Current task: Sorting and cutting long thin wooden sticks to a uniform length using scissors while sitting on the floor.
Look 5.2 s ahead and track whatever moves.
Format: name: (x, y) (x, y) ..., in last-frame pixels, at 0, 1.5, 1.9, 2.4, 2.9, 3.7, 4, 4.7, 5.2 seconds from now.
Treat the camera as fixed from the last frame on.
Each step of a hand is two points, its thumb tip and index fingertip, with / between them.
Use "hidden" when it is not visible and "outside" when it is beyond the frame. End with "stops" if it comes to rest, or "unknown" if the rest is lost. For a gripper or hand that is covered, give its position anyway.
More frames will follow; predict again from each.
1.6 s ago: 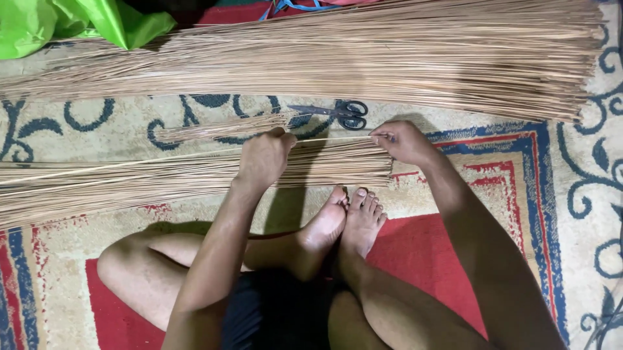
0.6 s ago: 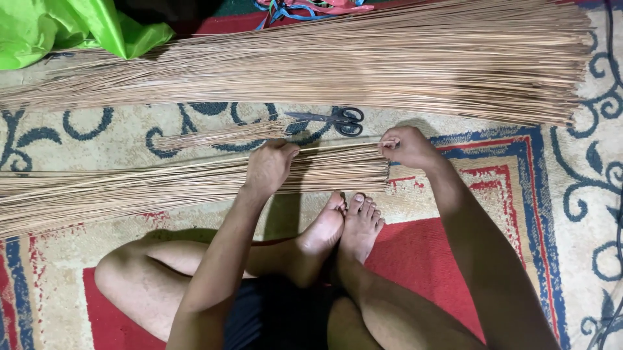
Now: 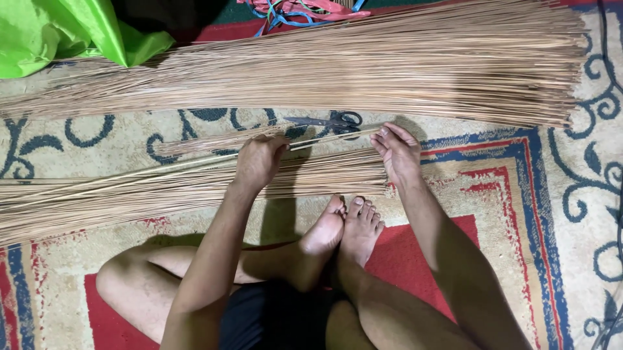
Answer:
long thin wooden sticks: (195, 163) (197, 164) (197, 163) (221, 160) (257, 163) (317, 158) (355, 156) (387, 169) (391, 173)
left hand: (283, 149)/(287, 147) (290, 145)/(293, 151) (299, 152)/(296, 159) (292, 155)/(293, 161) (313, 161)/(315, 166) (315, 164)/(319, 164) (274, 160)/(277, 162) (278, 163)/(277, 166) (300, 159)/(296, 142)
right hand: (385, 130)/(387, 124) (393, 125)/(402, 115) (373, 128)/(376, 105) (357, 155)/(351, 152) (338, 165)/(337, 163) (342, 166)/(338, 165) (379, 158)/(375, 159) (377, 169)/(367, 171) (316, 163)/(313, 167)

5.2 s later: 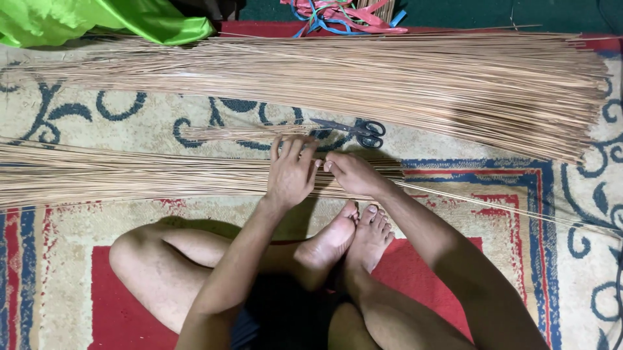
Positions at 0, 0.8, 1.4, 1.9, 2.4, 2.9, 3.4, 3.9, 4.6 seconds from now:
black scissors: (355, 130) (352, 134) (369, 132) (340, 123) (325, 128) (325, 130) (313, 130) (315, 125) (367, 138)
long thin wooden sticks: (404, 185) (405, 190) (378, 182) (362, 184) (362, 187) (362, 188) (359, 187) (393, 191) (440, 193)
left hand: (319, 161)/(316, 144) (298, 157)/(302, 146) (304, 154)/(305, 149) (311, 156)/(315, 150) (319, 156)/(323, 146) (320, 158)/(324, 146) (316, 156)/(320, 146) (305, 158)/(308, 151) (284, 157)/(286, 151)
right hand: (332, 167)/(328, 170) (362, 150)/(362, 147) (387, 149)/(388, 136) (341, 140)/(357, 128) (327, 141)/(344, 129) (335, 124)/(339, 126) (326, 120)/(334, 124) (327, 131)/(335, 119) (383, 153)/(383, 138)

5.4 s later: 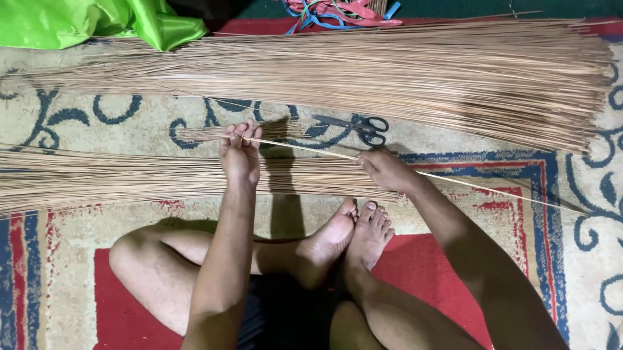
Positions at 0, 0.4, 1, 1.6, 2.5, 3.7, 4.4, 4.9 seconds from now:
long thin wooden sticks: (414, 172) (430, 174) (346, 158) (276, 156) (211, 157) hidden hidden hidden
left hand: (229, 133)/(231, 127) (308, 157)/(317, 142) (245, 159)/(250, 154) (268, 164)/(274, 162) (298, 158)/(307, 157) (308, 166)/(307, 150) (247, 107)/(247, 105) (251, 119)/(251, 118)
right hand: (364, 165)/(361, 171) (339, 166)/(337, 168) (370, 165)/(371, 166) (360, 163)/(359, 166) (389, 159)/(380, 157) (383, 161)/(390, 143) (303, 126)/(300, 116) (288, 88)/(289, 82)

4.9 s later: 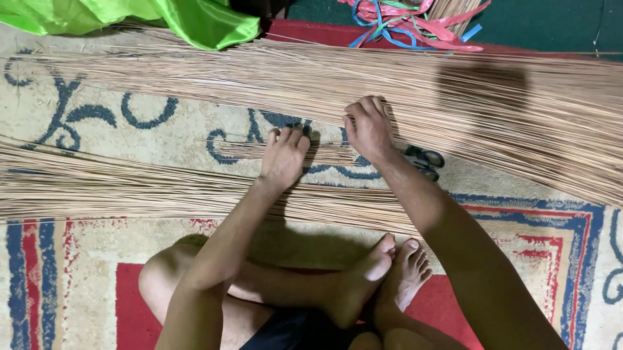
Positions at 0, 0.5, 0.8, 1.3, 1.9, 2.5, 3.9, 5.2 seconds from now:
long thin wooden stick: hidden (274, 112) (276, 112) (266, 148) (289, 166) (265, 170) (264, 175) (269, 160)
left hand: (302, 147)/(302, 145) (310, 129)/(308, 127) (318, 125)/(320, 122) (298, 152)/(306, 150) (377, 173)/(378, 173) (349, 174)/(346, 168) (327, 184)/(325, 181) (354, 168)/(346, 168)
right hand: (346, 118)/(348, 111) (342, 108)/(345, 106) (344, 112)/(346, 111) (389, 151)/(386, 149) (398, 170)/(399, 168) (425, 174)/(422, 171) (453, 195)/(449, 190) (493, 176)/(490, 173)

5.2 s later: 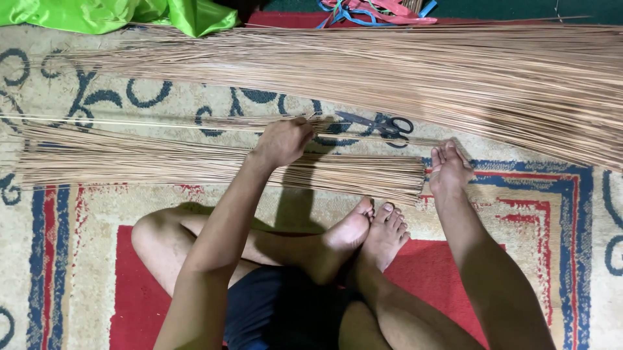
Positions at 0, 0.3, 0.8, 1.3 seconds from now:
long thin wooden stick: (229, 129) (228, 131) (234, 134) (251, 139)
left hand: (311, 136)/(305, 138) (311, 138)/(307, 141) (309, 139)/(307, 144) (332, 150)/(331, 157)
right hand: (454, 144)/(453, 142) (457, 143)/(454, 140) (453, 140)/(459, 136) (368, 156)/(365, 144)

